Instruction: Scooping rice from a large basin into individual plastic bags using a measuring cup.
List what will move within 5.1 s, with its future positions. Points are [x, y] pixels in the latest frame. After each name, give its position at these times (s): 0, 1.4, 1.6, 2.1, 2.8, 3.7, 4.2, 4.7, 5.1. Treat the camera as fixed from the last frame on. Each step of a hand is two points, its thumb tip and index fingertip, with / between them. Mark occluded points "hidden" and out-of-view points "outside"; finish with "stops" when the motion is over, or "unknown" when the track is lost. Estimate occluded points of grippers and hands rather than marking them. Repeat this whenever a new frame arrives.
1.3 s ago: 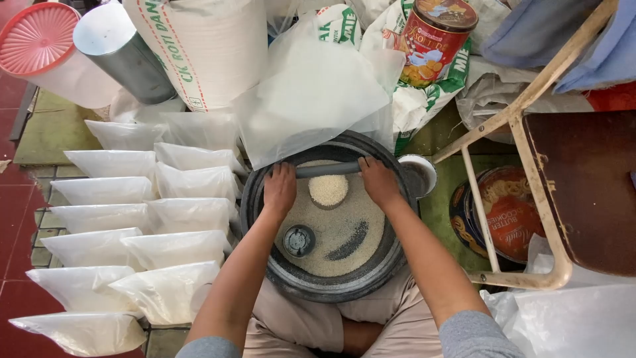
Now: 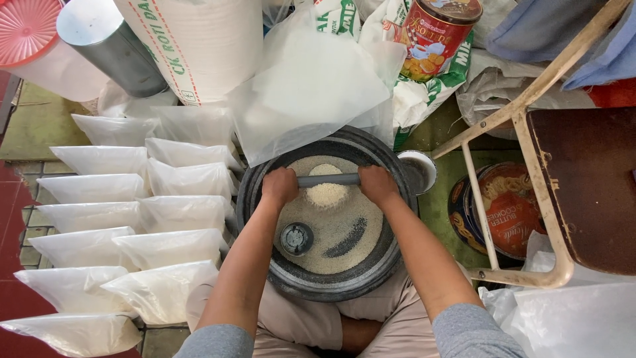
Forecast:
gray leveling pipe: [328, 180] [328, 195] [328, 196] [328, 195] [321, 217] [324, 224] [332, 224] stops
clear plastic bag: [308, 101] [308, 101] [308, 101] [308, 101] [308, 101] [308, 101] [308, 101] [334, 158] [346, 180]
left hand: [289, 186]/[287, 187] [291, 199]/[288, 201] [290, 201]/[288, 203] [290, 201]/[288, 201] [283, 219]/[280, 206] [288, 212]/[287, 197] [277, 161]/[275, 146] [247, 140]/[255, 144] [225, 147]/[205, 127]
right hand: [363, 178]/[366, 181] [365, 194]/[368, 198] [365, 195]/[367, 198] [366, 196]/[366, 194] [364, 230]/[363, 222] [360, 227]/[362, 214] [368, 224]/[368, 222] [375, 203]/[415, 170] [462, 178]/[452, 189]

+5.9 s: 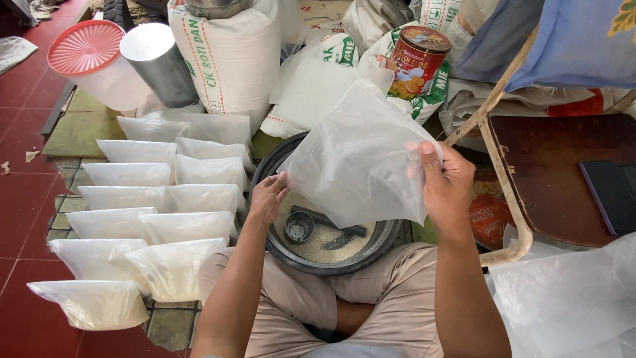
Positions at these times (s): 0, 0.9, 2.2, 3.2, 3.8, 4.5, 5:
large metal measuring cup: [322, 183] [322, 183] [322, 183] [322, 183] [320, 185] [326, 192] [330, 215]
clear plastic bag: [360, 159] [381, 168] [326, 156] [344, 192] [345, 189] [336, 159] [332, 179]
left hand: [284, 171]/[283, 176] [287, 178]/[300, 175] [297, 171]/[302, 169] [290, 184]/[295, 169] [315, 201]/[311, 169] [323, 184]/[310, 185] [322, 193]/[313, 209]
right hand: [425, 142]/[411, 167] [456, 152]/[444, 175] [346, 177]/[342, 174] [346, 184]/[347, 181] [331, 186]/[338, 177] [325, 183]/[337, 176] [330, 193]/[355, 203]

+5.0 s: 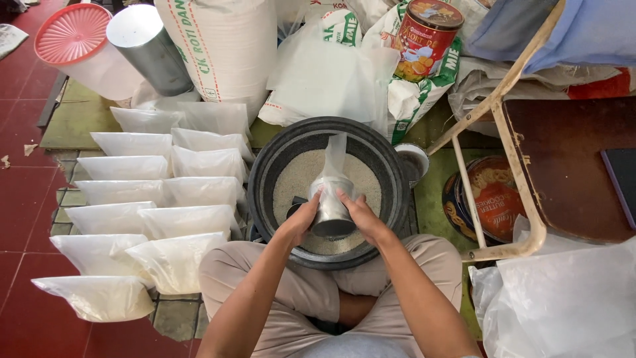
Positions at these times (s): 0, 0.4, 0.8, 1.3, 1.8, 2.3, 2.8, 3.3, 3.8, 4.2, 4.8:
large metal measuring cup: [332, 209] [334, 200] [335, 159] [342, 155] [336, 150] [381, 117] [435, 140] [425, 146] [425, 140] [431, 138] [431, 138]
clear plastic bag: [334, 167] [331, 165] [335, 197] [331, 197] [334, 197] [329, 171] [329, 171] [329, 171] [329, 171] [329, 171] [335, 179]
left hand: [322, 185]/[315, 201] [315, 168]/[314, 188] [304, 136]/[316, 173] [325, 168]/[306, 135] [345, 174]/[320, 115] [312, 142]/[295, 105] [275, 172]/[269, 156] [267, 191]/[264, 177] [269, 190]/[265, 178] [271, 152]/[263, 135] [301, 129]/[302, 124]
right hand: [331, 186]/[360, 194] [339, 187]/[351, 164] [350, 141]/[351, 134] [359, 139]/[358, 145] [344, 160]/[357, 123] [360, 141]/[402, 90] [419, 133]/[459, 126] [406, 147]/[449, 134] [415, 161]/[453, 137] [379, 175]/[396, 150] [363, 208]/[363, 210]

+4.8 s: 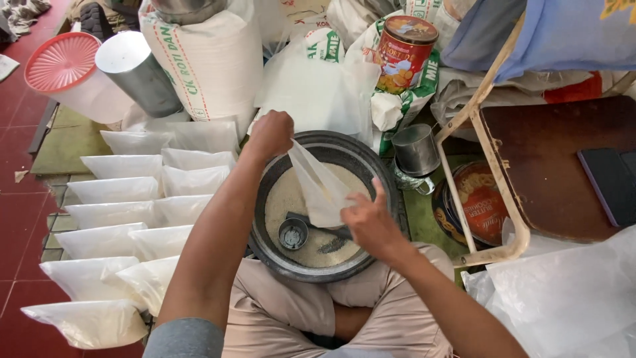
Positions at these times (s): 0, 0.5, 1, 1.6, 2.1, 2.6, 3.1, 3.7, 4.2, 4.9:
clear plastic bag: [320, 189] [322, 176] [321, 178] [321, 178] [320, 179] [318, 184] [318, 186] [325, 169] [323, 176] [323, 175]
left hand: [286, 142]/[287, 137] [266, 144]/[264, 147] [270, 151]/[265, 148] [281, 144]/[271, 151] [285, 192]/[284, 166] [283, 181]/[286, 179] [290, 187]/[287, 182] [279, 167]/[281, 184] stops
right hand: [348, 216]/[348, 218] [368, 160]/[374, 161] [375, 158]/[377, 157] [373, 159]/[372, 151] [352, 192]/[380, 140] [342, 191]/[346, 183] [339, 197]/[343, 182] [350, 183]/[356, 188] [346, 192]/[349, 191] [349, 192]/[354, 197]

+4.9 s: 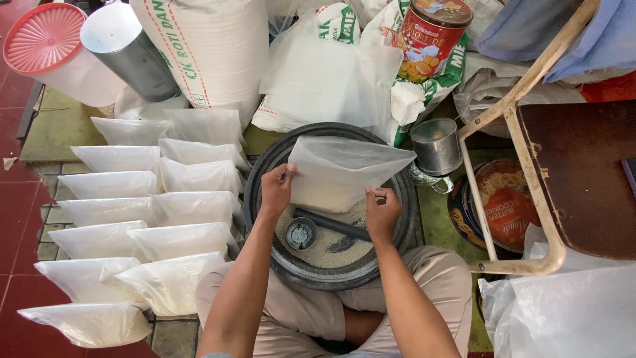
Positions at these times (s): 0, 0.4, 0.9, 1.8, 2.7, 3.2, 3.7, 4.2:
clear plastic bag: [341, 172] [339, 174] [335, 180] [329, 173] [335, 162] [326, 170] stops
left hand: [291, 162]/[290, 185] [289, 161]/[287, 183] [288, 163]/[288, 184] [280, 161]/[284, 180] [295, 168]/[294, 177] [284, 168]/[288, 178] [285, 174]/[291, 184] [281, 174]/[290, 184]
right hand: [367, 189]/[373, 194] [356, 195]/[367, 184] [353, 192]/[357, 187] [377, 182]/[377, 180] [362, 176]/[363, 172] [369, 173]/[364, 181] [369, 178]/[369, 183] [362, 181]/[362, 182]

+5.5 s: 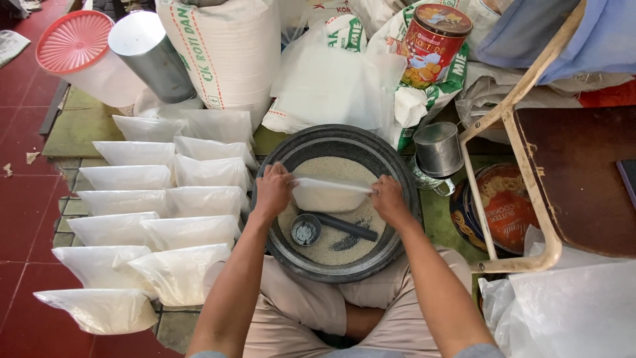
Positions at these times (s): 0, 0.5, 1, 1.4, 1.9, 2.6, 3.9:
clear plastic bag: [331, 194] [345, 188] [344, 208] [305, 216] [337, 198] [281, 207] [176, 290]
left hand: [298, 178]/[293, 182] [288, 177]/[290, 180] [282, 191]/[281, 195] [234, 200]/[234, 204] [266, 183]/[264, 184] [191, 190]/[192, 192] [134, 262]/[139, 266]
right hand: [370, 193]/[371, 192] [370, 165]/[372, 171] [394, 173]/[392, 183] [376, 157]/[376, 169] [391, 154]/[389, 164] [343, 165]/[344, 174] [210, 268]/[217, 267]

